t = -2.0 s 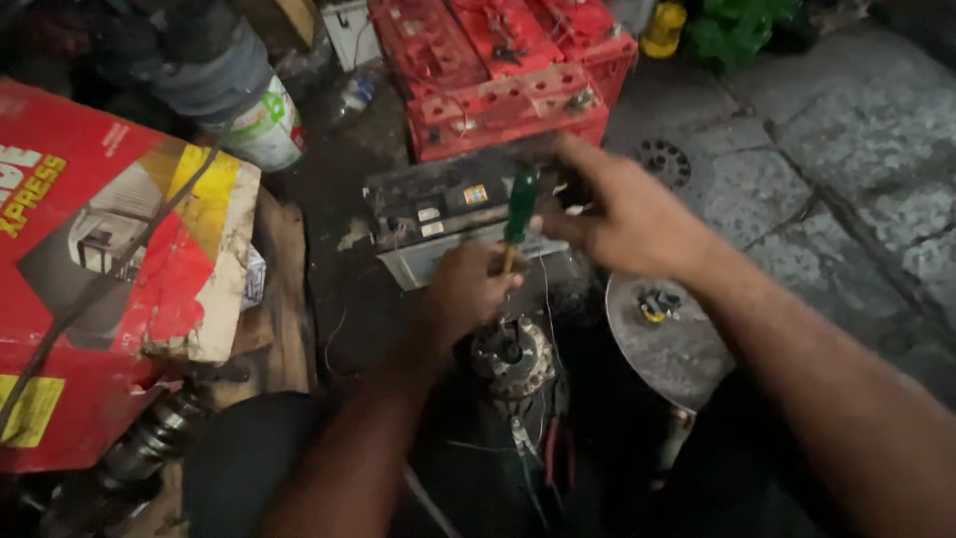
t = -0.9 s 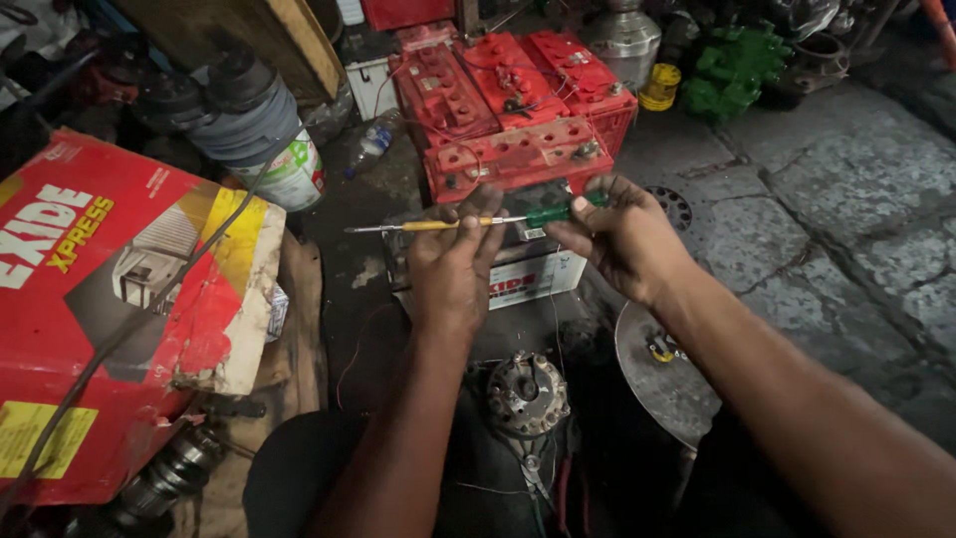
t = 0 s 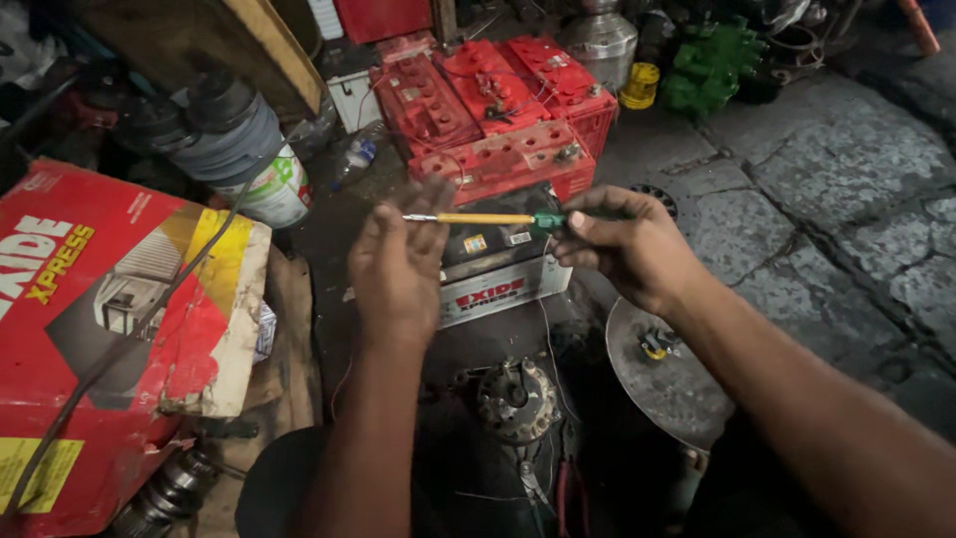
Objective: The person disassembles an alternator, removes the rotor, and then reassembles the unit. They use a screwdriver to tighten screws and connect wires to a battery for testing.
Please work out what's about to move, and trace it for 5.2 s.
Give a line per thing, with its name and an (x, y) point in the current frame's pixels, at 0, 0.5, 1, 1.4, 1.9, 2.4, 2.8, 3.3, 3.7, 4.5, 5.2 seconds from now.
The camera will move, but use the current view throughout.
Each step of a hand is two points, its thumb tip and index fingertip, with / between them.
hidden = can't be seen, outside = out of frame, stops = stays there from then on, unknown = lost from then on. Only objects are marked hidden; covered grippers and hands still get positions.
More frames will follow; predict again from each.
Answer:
green-handled screwdriver: (535, 220) (539, 234) (553, 257) (520, 300) (518, 302) (518, 316) (514, 312) (510, 314) (506, 312) (512, 319) (506, 312)
left hand: (389, 207)/(414, 188) (413, 229)/(438, 218) (514, 328)/(516, 314) (515, 344)/(518, 331) (517, 347)/(517, 330) (523, 357)/(517, 333) (523, 357)/(519, 336) (518, 338)/(511, 319) (521, 337)/(521, 314) (526, 332)/(522, 298) (529, 342)/(524, 301)
right hand: (578, 219)/(570, 213) (578, 233)/(570, 221) (560, 237)/(573, 179) (516, 294)/(505, 244) (512, 298)/(500, 259) (532, 318)/(504, 308) (520, 317)/(496, 298) (536, 320)/(510, 310) (529, 317)/(506, 307) (546, 328)/(518, 298) (497, 304)/(537, 280)

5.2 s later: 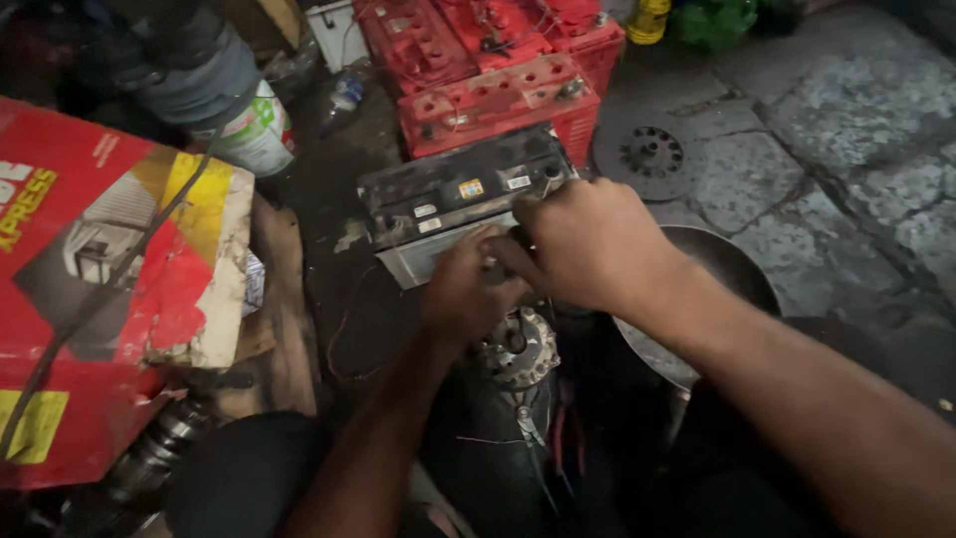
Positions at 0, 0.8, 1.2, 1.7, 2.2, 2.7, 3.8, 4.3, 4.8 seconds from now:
green-handled screwdriver: (505, 257) (518, 256) (512, 249) (523, 245) (516, 251) (514, 262) (563, 269) stops
left hand: (528, 289)/(523, 246) (510, 273)/(525, 228) (513, 271)/(523, 237) (491, 362)/(498, 296) (526, 398)/(477, 312) (562, 380)/(469, 339) (552, 390)/(475, 338) (521, 388)/(479, 346) (537, 399)/(478, 351)
right hand: (495, 247)/(538, 221) (516, 253)/(524, 220) (524, 256)/(513, 201) (524, 238)/(523, 207) (521, 246)/(516, 222) (523, 255)/(523, 221) (571, 263)/(564, 231) (569, 259)/(571, 226) (566, 262)/(564, 232)

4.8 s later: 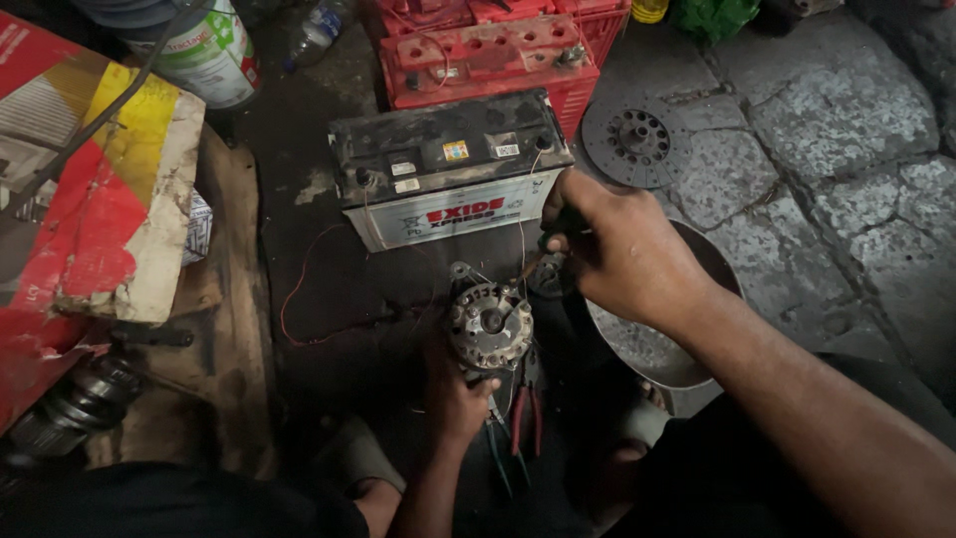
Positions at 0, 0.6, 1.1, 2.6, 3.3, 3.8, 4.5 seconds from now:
green-handled screwdriver: (554, 244) (551, 244) (547, 248) (497, 270) (484, 271) (481, 274) (488, 258)
left hand: (501, 378)/(445, 324) (534, 375)/(445, 316) (523, 365)/(442, 325) (526, 366)/(445, 325) (531, 364)/(447, 320) (531, 364)/(446, 314) (521, 371)/(448, 285)
right hand: (558, 242)/(561, 209) (557, 245)/(554, 210) (551, 250)/(543, 220) (500, 264)/(514, 197) (481, 268)/(488, 212) (482, 270)/(489, 213) (489, 251)/(498, 199)

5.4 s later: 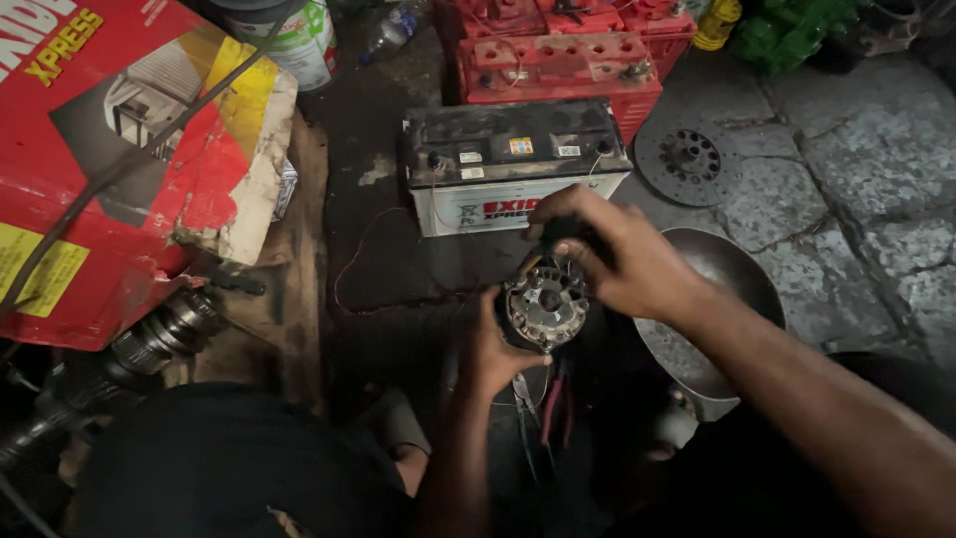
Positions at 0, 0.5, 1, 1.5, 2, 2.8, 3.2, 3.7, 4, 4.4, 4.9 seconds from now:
green-handled screwdriver: (548, 245) (556, 233) (558, 207) (552, 226) (577, 223) (559, 212) (558, 219) (563, 214) (560, 220) (550, 221) (548, 219)
alternator: (545, 306) (539, 309) (543, 309) (559, 315) (567, 318) (561, 316) stops
left hand: (569, 353)/(506, 263) (550, 359)/(519, 264) (536, 361)/(513, 269) (546, 360)/(521, 277) (552, 364)/(525, 281) (544, 368)/(521, 280) (544, 371)/(518, 280) (546, 376)/(513, 283) (562, 384)/(508, 279) (577, 364)/(508, 280) (566, 366)/(510, 281)
right hand: (551, 252)/(545, 217) (556, 237)/(536, 183) (551, 213)/(557, 161) (563, 225)/(554, 151) (573, 221)/(592, 141) (586, 202)/(584, 138) (579, 199)/(585, 155) (584, 194)/(589, 133) (573, 219)/(587, 150) (559, 214)/(570, 145) (551, 221)/(562, 149)

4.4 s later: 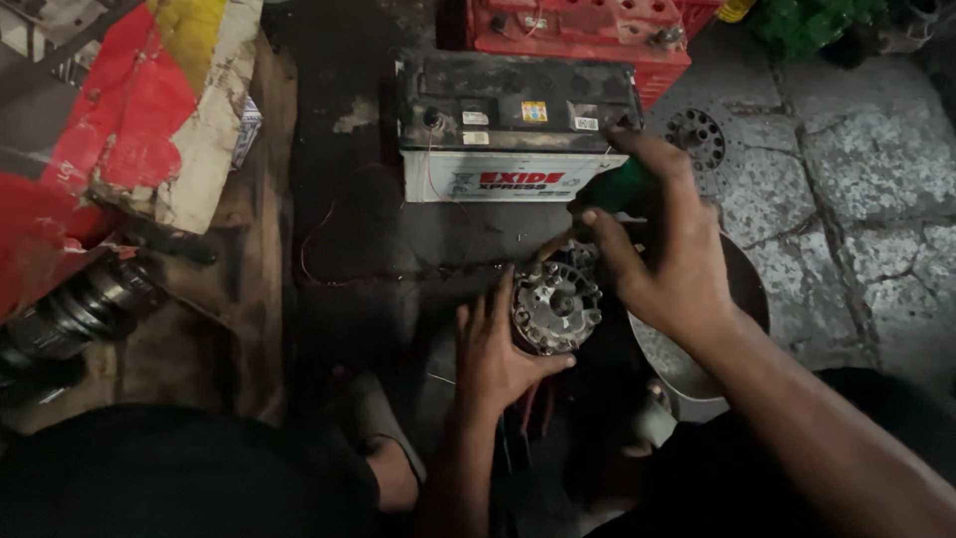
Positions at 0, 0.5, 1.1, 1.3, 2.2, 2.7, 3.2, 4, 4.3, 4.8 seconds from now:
green-handled screwdriver: (583, 221) (581, 218) (798, 189) (610, 370) (572, 376) (590, 366) (633, 349) (554, 376) (598, 360) (631, 327)
alternator: (556, 309) (554, 307) (543, 306) (527, 301) (509, 288) (517, 292) (528, 299) (519, 293) (514, 290) (510, 291)
left hand: (571, 363)/(505, 266) (558, 363)/(507, 267) (556, 369)/(485, 274) (530, 369)/(471, 293) (523, 352)/(456, 281) (535, 355)/(462, 293) (540, 353)/(471, 280) (523, 354)/(465, 285) (478, 328)/(459, 281) (445, 298)/(438, 273)
right hand: (592, 213)/(624, 132) (583, 220)/(614, 136) (827, 183)/(798, 177) (626, 348)/(612, 348) (591, 361)/(575, 357) (601, 356)/(594, 360) (617, 365)/(623, 350) (579, 369)/(571, 379) (598, 364)/(606, 354) (615, 358)/(640, 310)

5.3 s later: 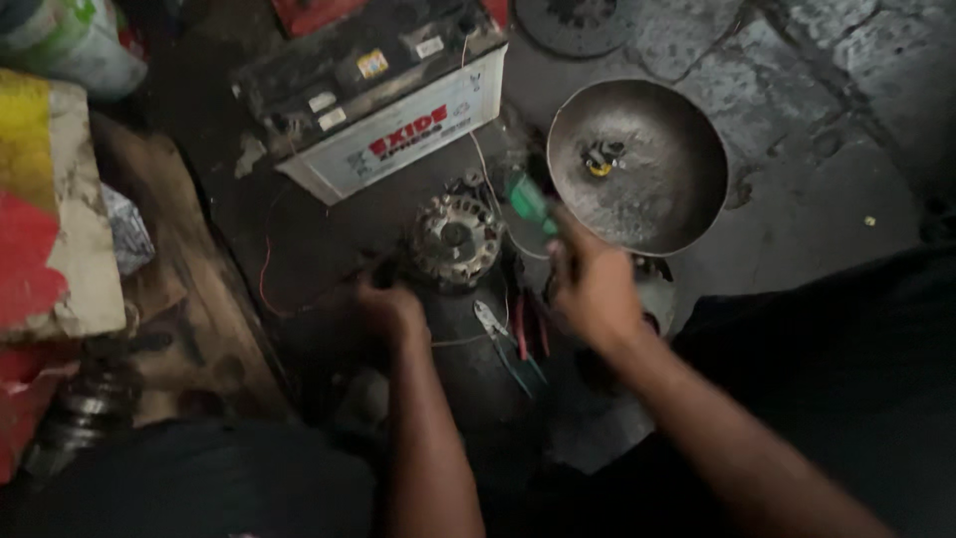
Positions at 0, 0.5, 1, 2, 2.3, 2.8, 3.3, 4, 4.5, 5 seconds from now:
green-handled screwdriver: (550, 227) (627, 176) (585, 150) (555, 173) (534, 186) (482, 169) (478, 196) (494, 191) (444, 274) (562, 182)
alternator: (454, 242) (457, 241) (462, 243) (463, 246) (462, 245) (433, 243) (425, 235) (459, 229) (457, 254) (456, 235)
left hand: (390, 266)/(380, 244) (382, 223)/(390, 225) (396, 219)/(407, 228) (403, 223)/(407, 225) (399, 222)/(404, 226) (380, 235)/(387, 236) (408, 258)/(357, 260) (511, 266)/(387, 220) (503, 269)/(397, 216) (503, 270)/(389, 218)
right hand: (555, 249)/(554, 202) (618, 198)/(685, 79) (586, 146)/(656, 43) (547, 185)/(599, 103) (530, 205)/(552, 121) (481, 192)/(461, 118) (463, 197)/(429, 139) (487, 202)/(466, 122) (449, 288)/(420, 246) (570, 200)/(547, 151)

